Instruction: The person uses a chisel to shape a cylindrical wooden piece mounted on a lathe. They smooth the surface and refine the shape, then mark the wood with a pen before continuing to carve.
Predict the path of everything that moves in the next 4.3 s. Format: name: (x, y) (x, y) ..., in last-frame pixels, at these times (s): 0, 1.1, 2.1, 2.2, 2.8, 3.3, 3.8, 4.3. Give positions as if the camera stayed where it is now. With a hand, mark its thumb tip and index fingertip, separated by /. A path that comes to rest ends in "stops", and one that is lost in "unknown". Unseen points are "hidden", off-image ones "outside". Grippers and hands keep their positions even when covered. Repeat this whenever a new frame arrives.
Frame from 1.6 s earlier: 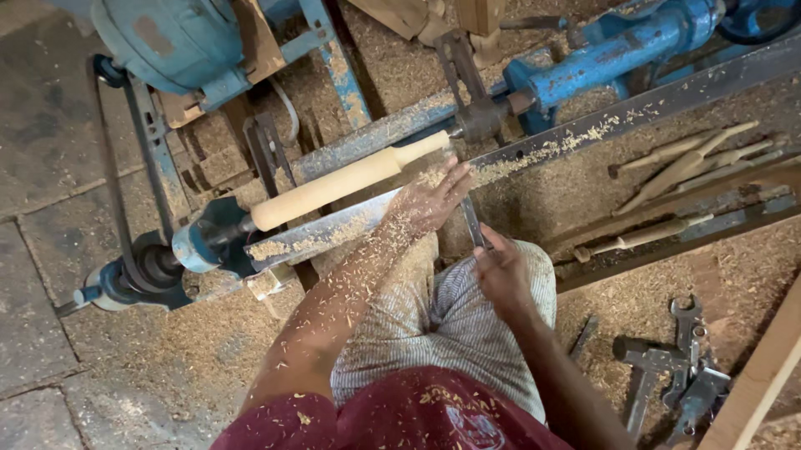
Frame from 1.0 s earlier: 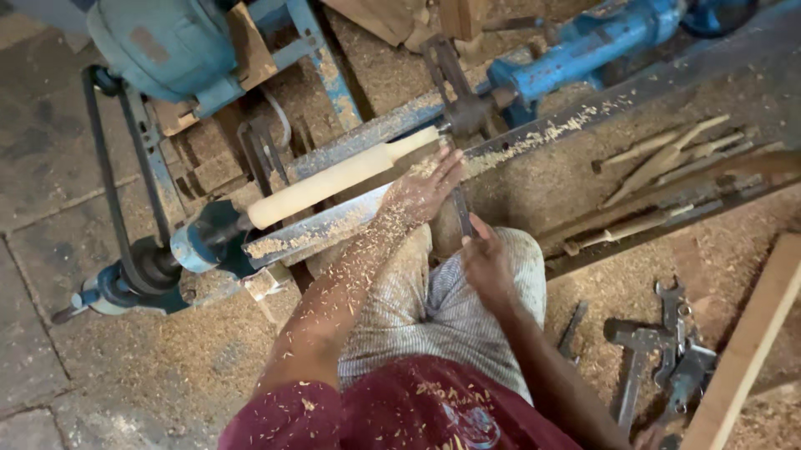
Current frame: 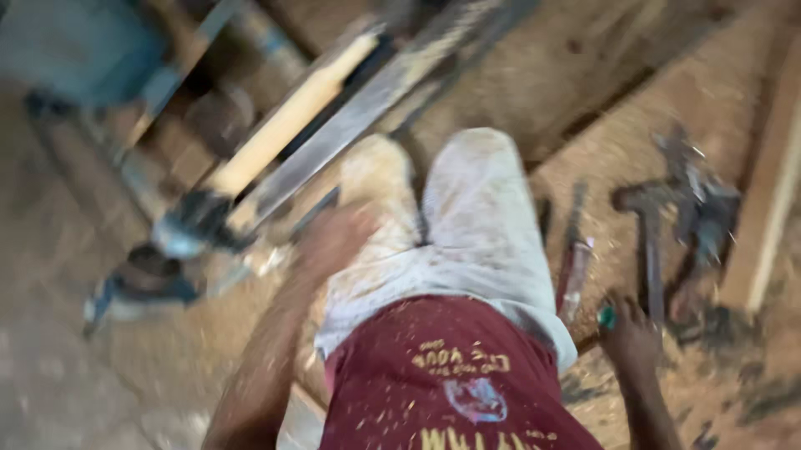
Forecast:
narrow dark steel chisel: (544, 220) (544, 220) (544, 220) (544, 220) (520, 216) (397, 166) (372, 136) (369, 135)
green tape measure: (607, 316) hidden (420, 180) (441, 192) (566, 267) stops
left hand: (364, 212)/(365, 216) (238, 165)/(234, 162) (438, 186)/(423, 143) (508, 239)/(502, 184) (398, 190)/(388, 157) (362, 156)/(371, 121) (358, 137)/(357, 109) (359, 135)/(356, 108)
right hand: (587, 325)/(616, 285) (359, 48)/(366, 42) (436, 192)/(430, 177) (490, 230)/(490, 213) (523, 243)/(529, 239) (412, 157)/(406, 166) (417, 167)/(409, 148) (412, 163)/(404, 143)

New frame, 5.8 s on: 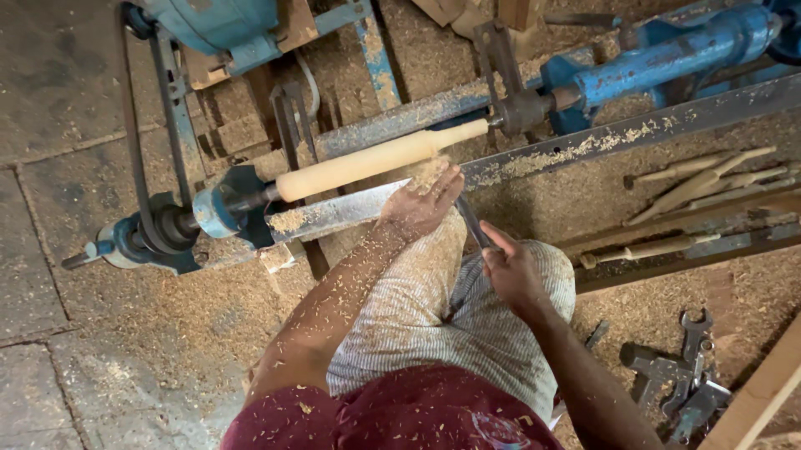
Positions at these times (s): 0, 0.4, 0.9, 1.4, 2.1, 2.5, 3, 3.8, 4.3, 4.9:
narrow dark steel chisel: (472, 222) (472, 223) (473, 222) (472, 223) (471, 224) (468, 225) (464, 227) (479, 223) (487, 216) (471, 223)
left hand: (446, 203)/(458, 180) (444, 204)/(458, 180) (444, 204)/(458, 180) (444, 206)/(462, 183) (447, 207)/(465, 184) (443, 203)/(465, 180) (440, 202)/(465, 177) (458, 202)/(476, 181) (458, 198)/(471, 176) (457, 195)/(478, 176)
right hand: (487, 252)/(484, 224) (490, 251)/(485, 224) (490, 251)/(485, 224) (488, 248)/(484, 220) (481, 252)/(481, 226) (473, 252)/(475, 226) (466, 254)/(471, 228) (488, 253)/(490, 226) (505, 242)/(497, 212) (473, 250)/(479, 224)

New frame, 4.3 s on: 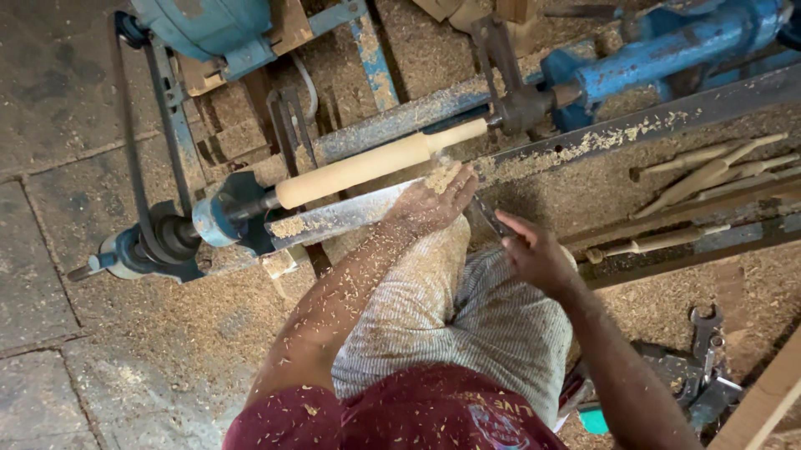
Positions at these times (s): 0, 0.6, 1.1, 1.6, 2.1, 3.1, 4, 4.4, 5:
narrow dark steel chisel: (488, 217) (472, 225) (476, 222) (491, 214) (483, 221) (498, 208) hidden hidden hidden
wide flat chisel with wooden handle: (708, 406) (708, 406) (708, 406) (708, 406) (708, 406) (708, 406) (695, 404) (688, 411) (488, 208)
left hand: (458, 199)/(471, 177) (458, 196)/(478, 176) (456, 200)/(484, 176) (457, 196)/(474, 175) (461, 191)/(483, 172) (472, 191)/(486, 166) (466, 251)/(463, 236) (367, 228)/(326, 197) (446, 203)/(461, 178)
right hand: (507, 244)/(499, 213) (475, 252)/(480, 224) (477, 252)/(486, 223) (507, 244)/(504, 214) (484, 247)/(487, 221) (511, 238)/(509, 209) (626, 413)/(637, 409) (655, 405)/(656, 407) (479, 252)/(482, 239)

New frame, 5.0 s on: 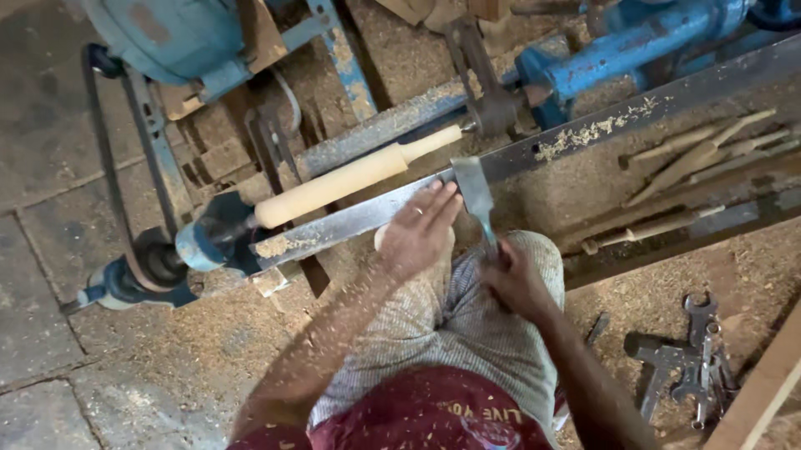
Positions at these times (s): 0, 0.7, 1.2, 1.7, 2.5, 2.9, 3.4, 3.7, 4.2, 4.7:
wide flat chisel with wooden handle: (486, 229) (467, 223) (464, 216) (459, 216) (447, 222) (452, 215) (459, 212) (465, 209) (490, 204) (511, 186)
left hand: (446, 223)/(458, 197) (443, 217)/(468, 189) (447, 213)/(466, 182) (445, 211)/(468, 179) (451, 209)/(458, 180) (449, 209)/(462, 178) (450, 210)/(463, 178) (446, 209)/(464, 177) (446, 210)/(468, 181) (446, 212)/(471, 185)
right hand: (482, 269)/(484, 255) (470, 266)/(467, 250) (463, 258)/(471, 236) (464, 256)/(466, 235) (455, 262)/(473, 238) (461, 258)/(472, 236) (468, 256)/(471, 241) (474, 257)/(477, 236) (499, 251)/(503, 224) (517, 241)/(517, 212)

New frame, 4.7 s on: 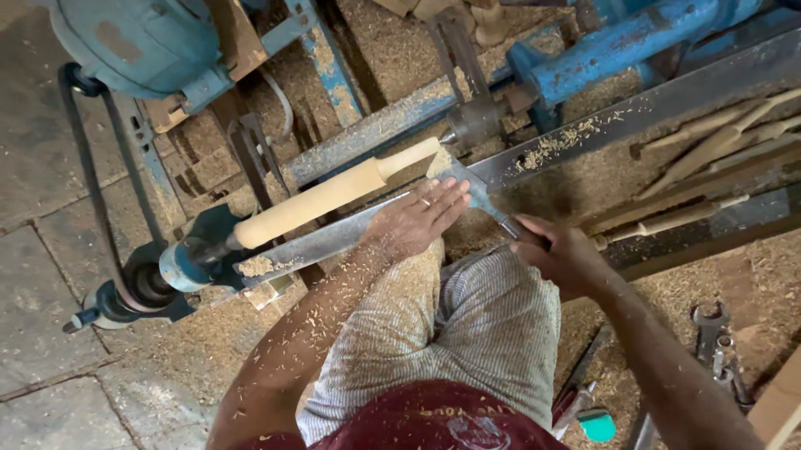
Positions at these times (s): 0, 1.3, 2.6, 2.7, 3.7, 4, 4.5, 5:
wide flat chisel with wooden handle: (496, 214) (513, 208) (466, 239) (484, 237) (491, 222) (487, 222) (477, 225) (487, 223)
left hand: (440, 223)/(465, 195) (442, 223)/(465, 193) (433, 194)/(434, 177) (414, 175)/(417, 155) (438, 223)/(451, 197) (438, 222)/(449, 197) (445, 220)/(441, 198) (433, 227)/(451, 196)
right hand: (516, 252)/(518, 219) (536, 238)/(532, 203) (487, 271)/(477, 270) (512, 262)/(493, 290) (509, 254)/(506, 224) (503, 256)/(500, 227) (490, 261)/(486, 230) (503, 257)/(499, 228)

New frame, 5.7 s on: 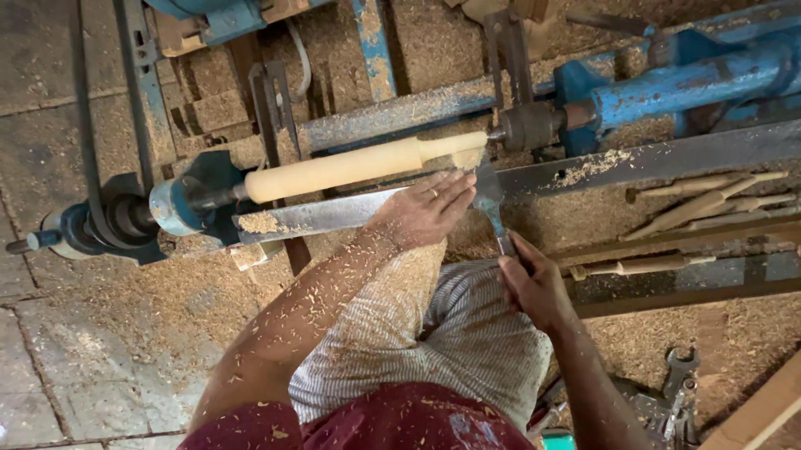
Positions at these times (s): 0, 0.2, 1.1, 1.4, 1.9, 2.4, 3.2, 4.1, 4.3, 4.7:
wide flat chisel with wooden handle: (496, 222) (493, 222) (569, 255) (607, 327) (549, 358) (575, 368) (585, 352) (606, 339) stops
long slim steel chisel: (575, 379) (575, 379) (575, 379) (575, 379) (575, 379) hidden hidden (567, 321) (565, 317) (542, 198)
left hand: (453, 210)/(468, 187) (459, 215)/(466, 188) (450, 123)/(436, 116) (494, 114)/(471, 107) (279, 269)/(273, 279) (274, 252)/(277, 241) (520, 243)/(534, 205) (473, 247)/(474, 220) (464, 235)/(467, 212) (445, 191)/(473, 174)
right hand: (505, 260)/(506, 231) (502, 260)/(502, 232) (574, 296)/(559, 283) (586, 366)/(581, 362) (535, 383)/(540, 385) (532, 350)/(540, 354) (570, 355)/(561, 356) (521, 345)/(524, 343) (528, 338)/(534, 334) (545, 251)/(532, 259)

